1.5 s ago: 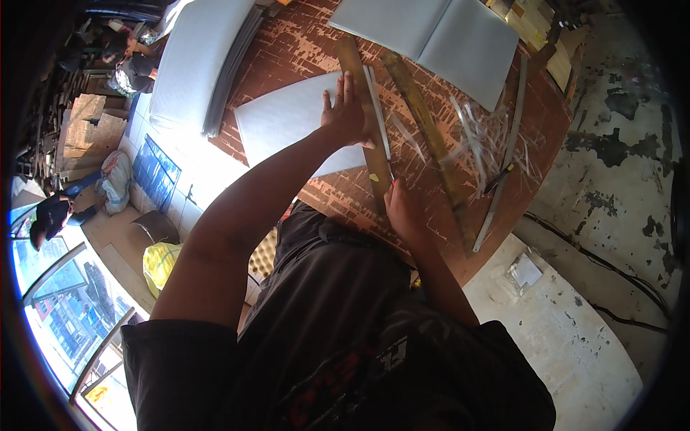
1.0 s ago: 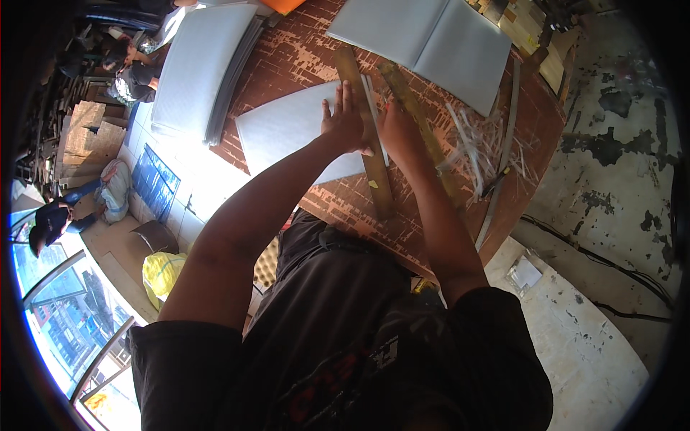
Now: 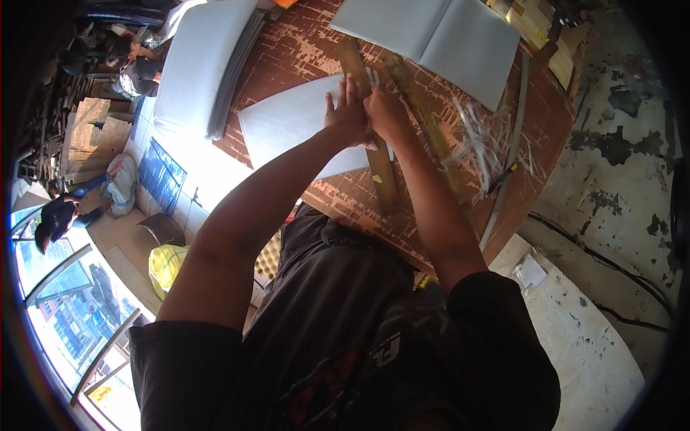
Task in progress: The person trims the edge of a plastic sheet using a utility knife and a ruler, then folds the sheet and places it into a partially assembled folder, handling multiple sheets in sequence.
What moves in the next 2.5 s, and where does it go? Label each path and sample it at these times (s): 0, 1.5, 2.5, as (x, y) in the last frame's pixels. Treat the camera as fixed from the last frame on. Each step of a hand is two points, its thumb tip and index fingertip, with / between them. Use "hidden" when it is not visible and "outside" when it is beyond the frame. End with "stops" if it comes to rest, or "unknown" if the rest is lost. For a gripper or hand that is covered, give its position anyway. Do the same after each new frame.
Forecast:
red utility knife: (374, 86) (378, 93) (451, 129)
right hand: (366, 95)/(376, 94) (371, 101)/(379, 102) (437, 130)/(445, 135)

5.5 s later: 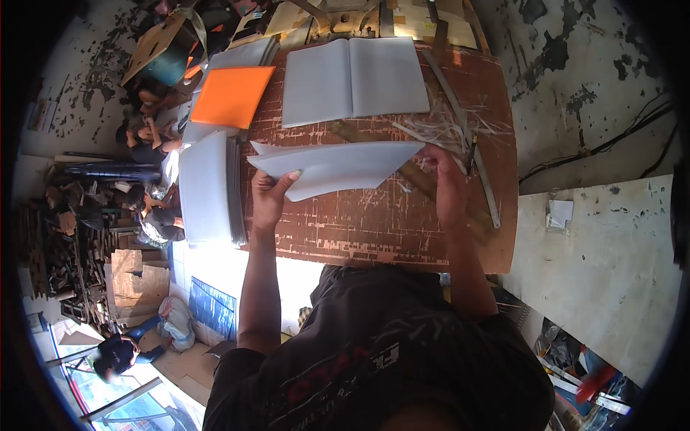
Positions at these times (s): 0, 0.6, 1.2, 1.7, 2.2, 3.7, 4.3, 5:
folded translucent plastic sheet: (336, 168) (339, 161) (349, 176) (352, 183) (357, 184) (364, 183) (347, 213) (363, 210)
left hand: (295, 170)/(292, 155) (319, 182)/(317, 168) (308, 188)/(311, 177) (314, 201)/(321, 185) (311, 213)/(325, 193) (328, 205)/(341, 177) (366, 195)/(365, 157) (365, 185)/(373, 165)
right hand: (435, 160)/(425, 142) (393, 155)/(391, 150) (421, 147)/(407, 140) (422, 151)/(410, 150) (431, 159)/(422, 158) (420, 147)/(417, 141) (366, 175)/(366, 160) (378, 177)/(374, 165)

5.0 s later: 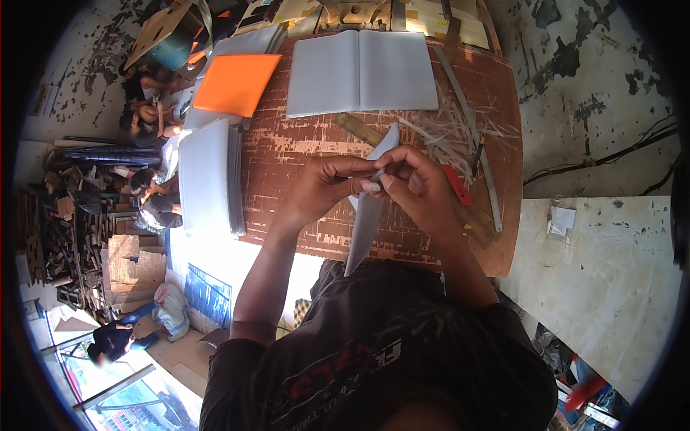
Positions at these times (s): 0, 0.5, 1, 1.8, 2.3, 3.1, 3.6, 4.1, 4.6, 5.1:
folded translucent plastic sheet: (368, 210) (380, 208) (391, 209) (377, 209) (358, 184) (350, 169) (402, 189) (375, 92) (358, 71) (359, 73)
left hand: (370, 183)/(379, 163) (384, 187)/(393, 166) (382, 181)/(386, 157) (369, 167)/(374, 144) (336, 131)/(331, 123) (295, 143)/(302, 135) (346, 202)/(349, 182) (247, 83)/(252, 78) (295, 115)/(296, 107) (359, 119)/(360, 92)
right hand: (384, 177)/(381, 164) (397, 177)/(399, 169) (390, 173)/(395, 158) (381, 180)/(393, 159) (391, 240)/(396, 187) (456, 147)/(452, 138) (489, 172)/(483, 162) (477, 82)/(471, 80) (421, 65)/(425, 65) (413, 71)/(419, 69)

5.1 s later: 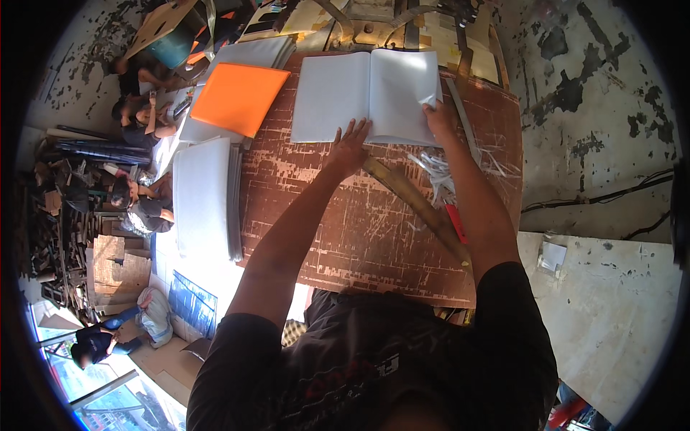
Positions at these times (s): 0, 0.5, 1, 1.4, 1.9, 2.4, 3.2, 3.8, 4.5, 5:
folded translucent plastic sheet: (369, 98) (372, 99) (376, 99) (378, 98) (367, 95) (362, 89) (392, 179) (382, 149) (372, 94) (370, 92)
stack of open plastic sheets: (388, 141) hidden hidden hidden (367, 99) (362, 93) (392, 179) (382, 151) (374, 90) (371, 89)
left hand: (366, 148)/(369, 119) (369, 143)/(366, 122) (309, 114)/(292, 116) (316, 109)/(309, 115) (300, 115)/(289, 119) (298, 129)/(317, 120) (321, 169)/(332, 166) (322, 148)/(322, 139) (310, 132)/(306, 122) (302, 126)/(300, 120)
right hand: (424, 101)/(429, 98) (437, 107)/(446, 105) (441, 108)/(449, 111) (433, 97)/(438, 92) (425, 101)/(421, 99) (423, 97)/(416, 89) (464, 172)/(457, 166) (448, 156)/(449, 144) (439, 120)/(445, 111) (444, 108)/(448, 103)

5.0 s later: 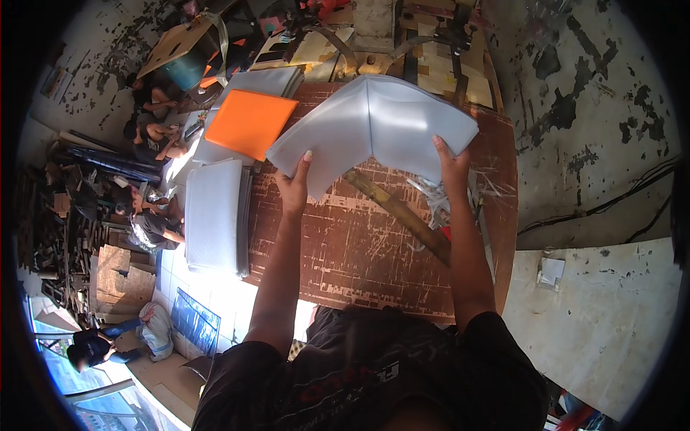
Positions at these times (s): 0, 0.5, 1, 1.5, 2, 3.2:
right hand: (436, 135)/(441, 130) (434, 141)/(440, 136) (433, 142)/(438, 138) (434, 141)/(439, 138) (435, 140)/(438, 138) (429, 152)/(432, 149)

